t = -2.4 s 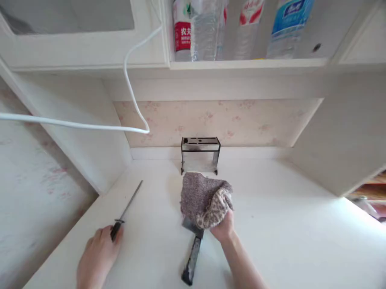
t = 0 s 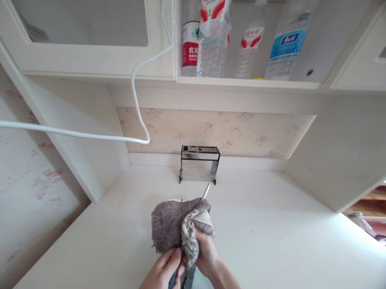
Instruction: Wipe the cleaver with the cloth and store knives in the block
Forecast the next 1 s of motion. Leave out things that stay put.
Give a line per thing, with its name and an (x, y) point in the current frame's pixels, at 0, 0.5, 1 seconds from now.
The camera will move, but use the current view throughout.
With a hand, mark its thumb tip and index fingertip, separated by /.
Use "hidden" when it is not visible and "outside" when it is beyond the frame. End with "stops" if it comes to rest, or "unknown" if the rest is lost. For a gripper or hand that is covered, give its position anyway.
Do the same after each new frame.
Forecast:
gray-brown cloth: (181, 226) (212, 208) (197, 222)
honing steel with black handle: (188, 231) (200, 246) (202, 249)
left hand: (183, 249)/(182, 267) (187, 263)/(191, 283) (189, 264)/(193, 280)
right hand: (190, 225)/(182, 225) (220, 202)/(213, 200) (207, 210)/(200, 216)

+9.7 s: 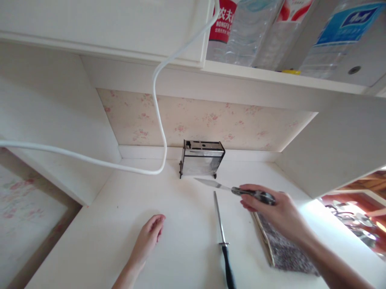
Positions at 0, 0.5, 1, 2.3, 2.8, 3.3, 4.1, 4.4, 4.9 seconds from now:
honing steel with black handle: (223, 240) (223, 240) (223, 240) (223, 240) (223, 240) (223, 240) (219, 230) (228, 198) (206, 120)
cleaver with dark handle: (226, 188) (243, 141) (235, 136) (218, 142) stops
left hand: (165, 218)/(166, 220) (163, 219)/(165, 220) (163, 219)/(166, 220) (164, 220)/(167, 222) (166, 222)/(169, 224) (208, 252)/(211, 246) (228, 258)/(223, 262) (238, 211)/(237, 202) (221, 110)/(206, 100)
right hand: (243, 196)/(241, 188) (260, 139)/(260, 135) (247, 126)/(248, 127) (220, 135)/(224, 137) (217, 143)/(222, 142) (230, 196)/(228, 194) (240, 215)/(237, 215) stops

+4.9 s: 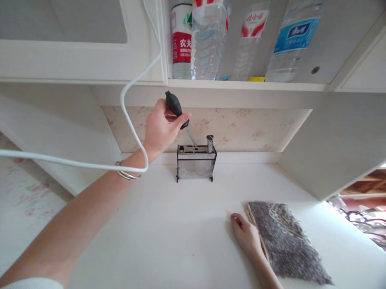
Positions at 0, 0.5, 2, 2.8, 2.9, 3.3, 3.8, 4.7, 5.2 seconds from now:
honing steel with black handle: (185, 125) (187, 128) (196, 145) (197, 145) (196, 145) (196, 147) (196, 147) (259, 149) (259, 149)
left hand: (189, 117)/(178, 109) (191, 115)/(181, 114) (206, 138)/(194, 134) (204, 144)/(194, 140) (204, 143)/(194, 140) (203, 141)/(196, 138) (202, 142)/(197, 139) (174, 145)/(175, 144) unknown
right hand: (234, 218)/(231, 217) (234, 218)/(231, 218) (233, 216)/(230, 216) (232, 217)/(230, 216) (232, 217)/(230, 217) (233, 216)/(230, 217) (232, 216)/(229, 216) (225, 203)/(223, 201) (214, 149)/(212, 151)

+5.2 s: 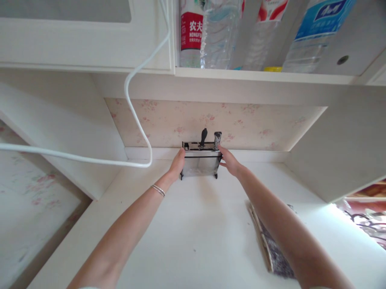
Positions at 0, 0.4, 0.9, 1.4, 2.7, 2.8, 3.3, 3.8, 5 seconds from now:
black and steel knife block: (201, 161) (232, 158) (263, 161) (262, 164) (257, 171) stops
right hand: (220, 145)/(217, 148) (248, 147)/(247, 147) (285, 156)/(284, 154) (284, 168)/(292, 165) (188, 225)/(185, 234) stops

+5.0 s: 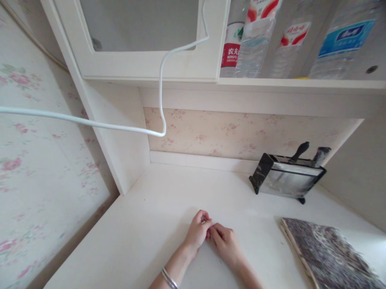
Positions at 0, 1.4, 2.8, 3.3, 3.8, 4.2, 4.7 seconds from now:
left hand: (213, 220)/(209, 220) (210, 225)/(214, 226) stops

